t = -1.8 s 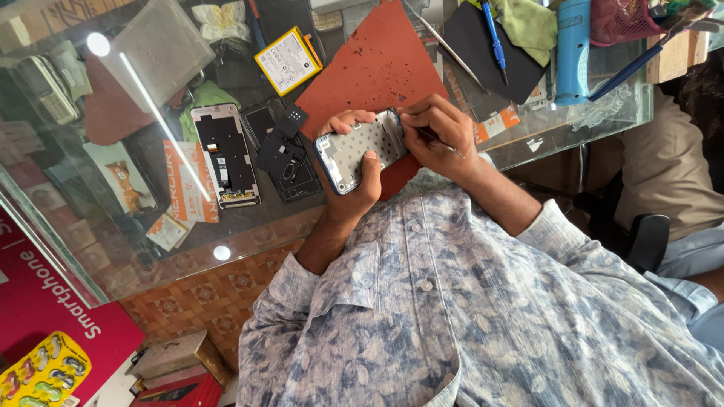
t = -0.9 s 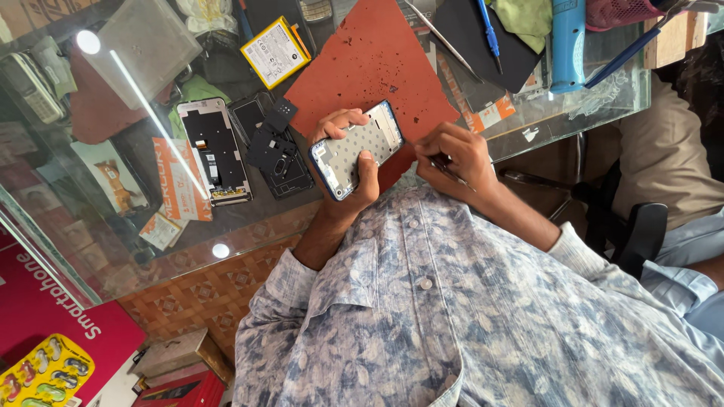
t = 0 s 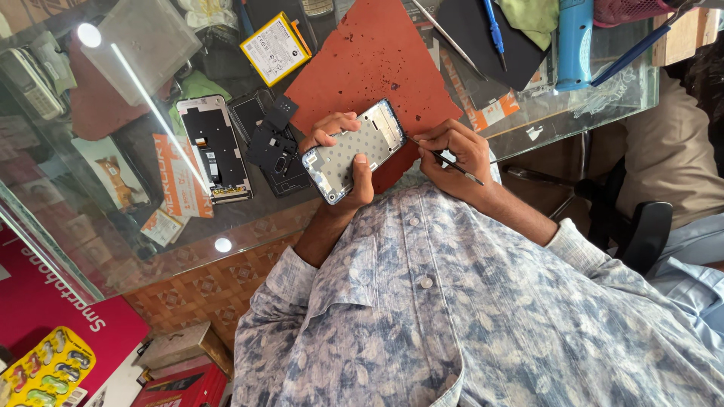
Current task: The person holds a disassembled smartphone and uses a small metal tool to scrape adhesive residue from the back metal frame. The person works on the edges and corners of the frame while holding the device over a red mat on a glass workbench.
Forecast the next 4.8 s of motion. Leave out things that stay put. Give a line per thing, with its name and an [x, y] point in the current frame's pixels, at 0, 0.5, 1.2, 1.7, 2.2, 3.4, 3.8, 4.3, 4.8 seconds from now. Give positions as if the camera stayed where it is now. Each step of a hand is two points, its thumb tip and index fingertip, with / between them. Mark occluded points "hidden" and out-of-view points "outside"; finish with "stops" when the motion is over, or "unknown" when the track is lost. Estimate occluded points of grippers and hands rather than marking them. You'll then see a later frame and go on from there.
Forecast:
blue-edged smartphone frame: [353, 150] [353, 152] [353, 151] [352, 151] [352, 150] [350, 149] [350, 146] [346, 133] [341, 133]
small metal scraping tool: [449, 163] [436, 153] [439, 152] [450, 137] [460, 126] [445, 108] [445, 116] [445, 118] [419, 116]
left hand: [362, 151]/[334, 137] [362, 152]/[335, 137] [360, 152]/[332, 133] [359, 153]/[329, 133] [358, 152]/[329, 133] [356, 150]/[326, 127] [355, 147]/[326, 125] [353, 134]/[319, 116] [353, 133]/[317, 113]
right hand: [423, 147]/[429, 146] [414, 141]/[421, 139] [410, 132]/[417, 131] [409, 122]/[418, 111] [432, 104]/[432, 96] [420, 92]/[425, 80] [424, 100]/[430, 93] [427, 105]/[432, 90] [398, 100]/[399, 94]

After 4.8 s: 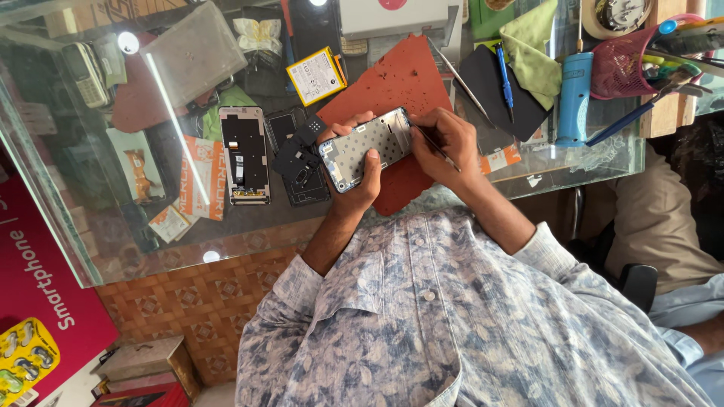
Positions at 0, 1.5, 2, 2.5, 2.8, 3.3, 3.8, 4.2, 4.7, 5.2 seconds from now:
right hand: [419, 129]/[421, 123] [416, 126]/[422, 124] [417, 128]/[426, 127] [415, 128]/[426, 126] [418, 126]/[423, 126] [415, 126]/[420, 125] [406, 123]/[408, 118] [406, 122]/[407, 117] [420, 135]/[419, 127] [419, 132]/[422, 127]

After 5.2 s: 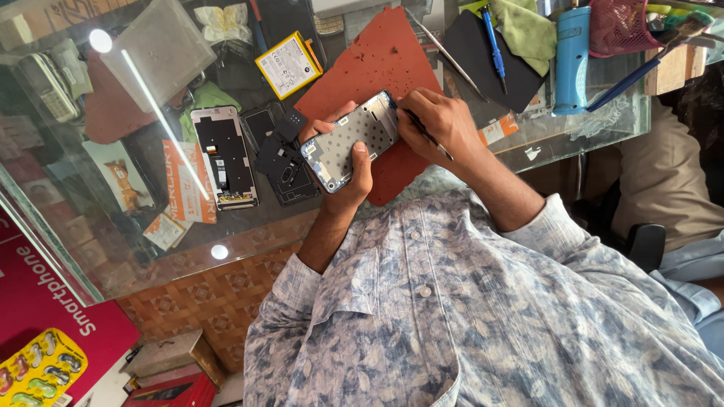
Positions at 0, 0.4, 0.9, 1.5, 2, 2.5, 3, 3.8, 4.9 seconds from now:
blue-edged smartphone frame: [350, 140] [350, 140] [349, 141] [352, 142] [353, 141] [357, 144] [355, 143] [352, 143] [373, 135]
small metal scraping tool: [424, 131] [425, 129] [423, 130] [426, 138] [426, 143] [442, 160] [434, 152] [415, 125] [420, 115]
left hand: [360, 142]/[332, 123] [360, 142]/[330, 122] [360, 143]/[330, 124] [362, 145]/[335, 127] [363, 144]/[335, 127] [364, 145]/[338, 130] [362, 145]/[336, 128] [362, 144]/[332, 124] [366, 109]/[352, 92]
right hand: [404, 119]/[407, 113] [400, 115]/[409, 114] [397, 114]/[405, 110] [405, 126]/[409, 120] [406, 127]/[409, 120] [418, 140]/[418, 134] [409, 133]/[410, 125] [394, 111]/[395, 100] [385, 98]/[388, 90]

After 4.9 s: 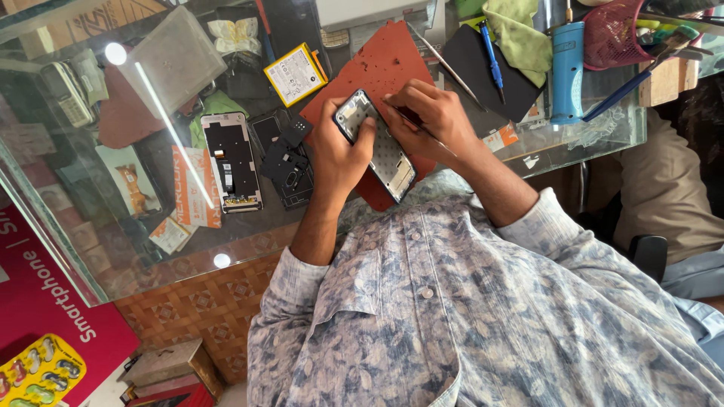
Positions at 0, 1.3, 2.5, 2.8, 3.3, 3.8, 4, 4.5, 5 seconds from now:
small metal scraping tool: [421, 127] [403, 114] [402, 119] [408, 130] [405, 115] [417, 125] [410, 108] stops
right hand: [388, 110]/[390, 103] [367, 101]/[367, 93] [378, 109]/[386, 108] [383, 118]/[390, 116] [380, 96]/[376, 79] [398, 111]/[392, 94] [388, 102]/[390, 90] [377, 102]/[377, 94] [378, 98]/[377, 92]

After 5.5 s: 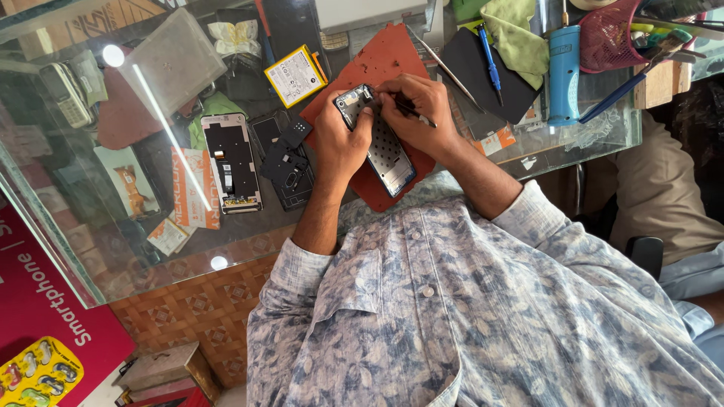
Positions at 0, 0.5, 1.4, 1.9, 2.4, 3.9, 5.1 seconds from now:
blue-edged smartphone frame: [376, 140] [374, 141] [339, 109] [336, 111] [339, 110] [371, 143] [372, 141]
small metal scraping tool: [407, 109] [409, 118] [420, 104] [407, 91] [417, 112] [405, 105] [403, 108]
left hand: [368, 109]/[362, 99] [367, 111]/[358, 98] [338, 122]/[294, 111] [334, 123]/[296, 112] [335, 121]/[296, 110] [369, 134]/[331, 85] [368, 134]/[333, 84]
right hand: [382, 98]/[380, 92] [385, 110]/[384, 102] [399, 96]/[397, 84] [382, 80]/[378, 71] [396, 103]/[394, 95] [379, 98]/[376, 91] [376, 101]/[372, 93]

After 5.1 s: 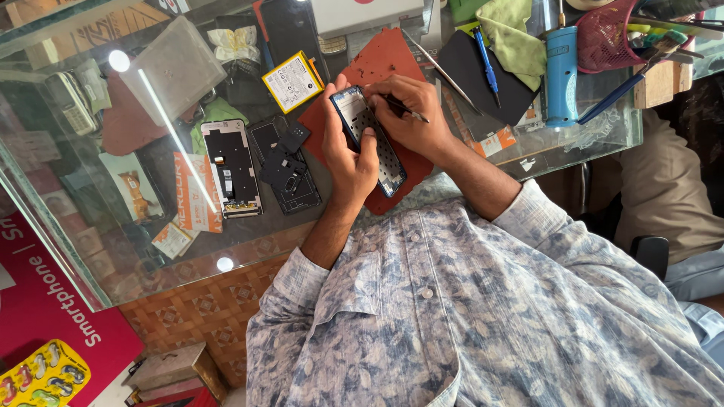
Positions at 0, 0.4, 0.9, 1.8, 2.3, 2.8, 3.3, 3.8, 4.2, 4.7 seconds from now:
small metal scraping tool: [400, 106] [400, 103] [407, 124] [442, 192] [440, 195] [434, 189] [425, 166] [408, 123] [395, 125] [407, 133]
right hand: [373, 100]/[369, 92] [375, 99]/[371, 90] [381, 118]/[376, 107] [422, 184]/[413, 173] [419, 185]/[416, 178] [413, 178]/[413, 172] [401, 148]/[398, 142] [385, 118]/[389, 112] [381, 122]/[379, 110] [383, 120]/[390, 115]

